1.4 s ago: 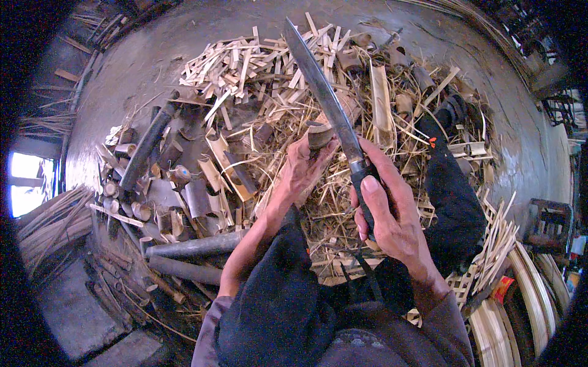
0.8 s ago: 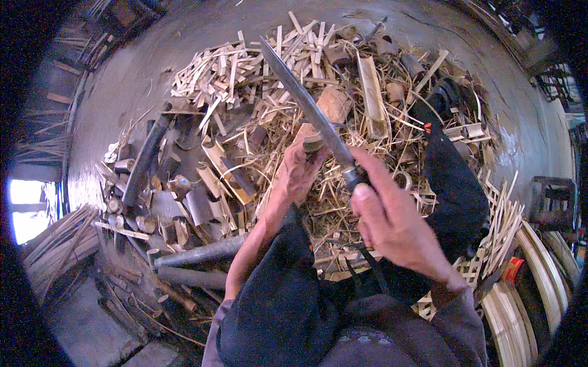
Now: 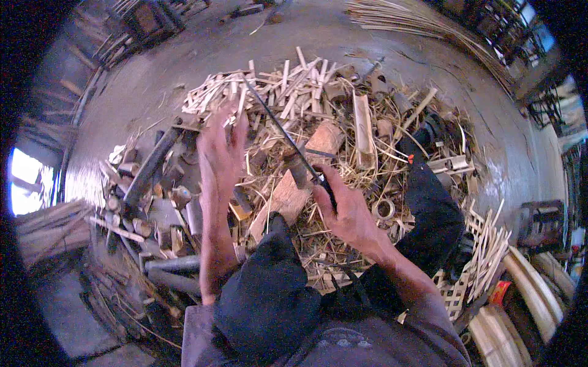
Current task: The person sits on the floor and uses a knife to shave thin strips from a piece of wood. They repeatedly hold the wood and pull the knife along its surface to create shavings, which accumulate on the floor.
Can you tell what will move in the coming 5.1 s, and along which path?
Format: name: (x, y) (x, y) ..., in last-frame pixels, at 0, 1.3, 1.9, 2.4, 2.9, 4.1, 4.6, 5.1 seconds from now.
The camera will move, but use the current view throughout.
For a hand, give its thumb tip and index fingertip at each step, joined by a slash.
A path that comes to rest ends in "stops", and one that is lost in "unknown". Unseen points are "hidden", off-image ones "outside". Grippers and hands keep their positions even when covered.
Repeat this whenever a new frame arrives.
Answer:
large knife with black handle: (289, 142) (309, 175) (315, 201) (291, 195) (305, 171) (301, 210) (261, 202) (294, 209)
flat bamboo slat: (297, 168) (303, 164) (283, 159) (232, 164) (243, 175) (261, 178) (276, 182) (265, 182)
left hand: (242, 124)/(236, 109) (309, 116)/(306, 110) (233, 100)/(252, 113) (130, 136)/(170, 136) (140, 152)/(177, 155) (206, 161)/(222, 164) (226, 166)/(231, 178) (210, 162)/(218, 171)
right hand: (317, 190)/(322, 171) (306, 201)/(311, 198) (325, 218)/(328, 215) (307, 218)/(313, 214) (308, 202)/(317, 199) (307, 224)/(311, 225) (287, 227)/(291, 223) (308, 228)/(314, 227)

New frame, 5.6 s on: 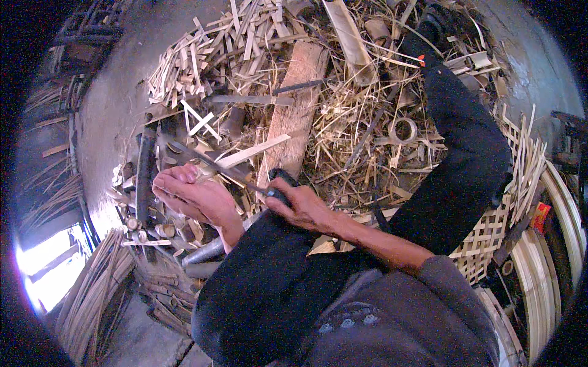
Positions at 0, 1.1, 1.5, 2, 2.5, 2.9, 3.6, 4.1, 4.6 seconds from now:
large knife with black handle: (230, 174) (262, 160) (305, 156) (307, 145) (303, 148) (269, 152) (302, 155) (287, 159) (300, 144)
flat bamboo slat: (234, 160) (237, 163) (218, 151) (197, 150) (217, 167) (246, 164) (230, 160) (235, 163) (233, 158)
left hand: (157, 177)/(177, 181) (153, 176)/(178, 182) (206, 143)/(199, 139) (220, 144)/(223, 139) (147, 177)/(169, 169) (162, 187)/(187, 179) (158, 183)/(176, 171) (169, 183)/(188, 186) (158, 175)/(179, 170)
right hand: (273, 200)/(278, 188) (295, 182)/(302, 175) (317, 171)/(326, 167) (324, 166)/(327, 166) (319, 167)/(324, 166) (289, 180)/(296, 175) (309, 175)/(314, 170) (304, 182)/(310, 173) (315, 175)/(321, 169)

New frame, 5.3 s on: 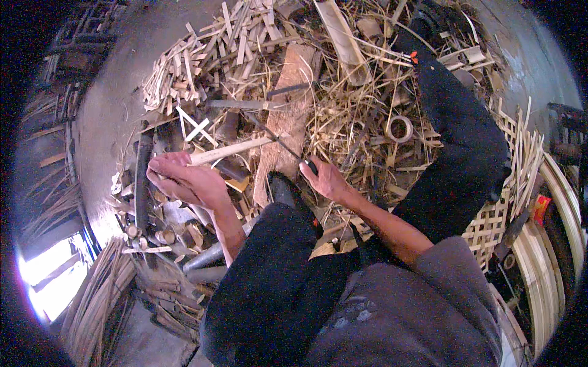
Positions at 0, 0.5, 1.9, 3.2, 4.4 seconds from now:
large knife with black handle: (283, 145) (284, 155) (290, 146) (309, 144) (250, 126)
flat bamboo slat: (221, 153) (218, 153) (234, 158) (219, 133) (281, 143)
left hand: (153, 162)/(172, 164) (154, 151)/(173, 152) (150, 187)/(181, 188) (216, 124)/(209, 120) (279, 136)/(291, 134)
right hand: (304, 166)/(308, 167) (307, 174)/(312, 177) (308, 166)/(315, 167) (329, 170)/(334, 174) (300, 158)/(311, 212)

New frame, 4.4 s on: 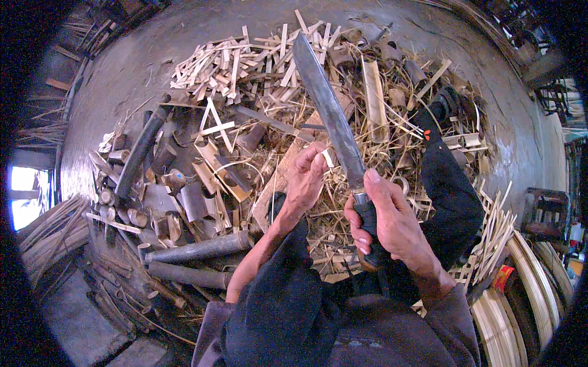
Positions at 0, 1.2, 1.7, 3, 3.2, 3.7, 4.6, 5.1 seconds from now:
large knife with black handle: (338, 133) (324, 132) (294, 142) (299, 166) (306, 176) (319, 182) (339, 134) (347, 139)
flat bamboo slat: (323, 161) (318, 163) (305, 179) (259, 174) (259, 181) (261, 184) (305, 155) (292, 150)
left hand: (327, 155)/(332, 158) (319, 156)/(330, 162) (296, 169)/(294, 161) (231, 164)/(242, 180) (219, 179)/(229, 190) (228, 179)/(232, 187) (301, 151)/(316, 157) (308, 146)/(302, 134)
right hand: (371, 167)/(355, 214) (351, 188)/(339, 163) (319, 199)/(320, 175) (308, 197)/(312, 195) (313, 195)/(318, 198) (318, 200)/(323, 202) (359, 196)/(351, 159) (370, 183)/(355, 195)

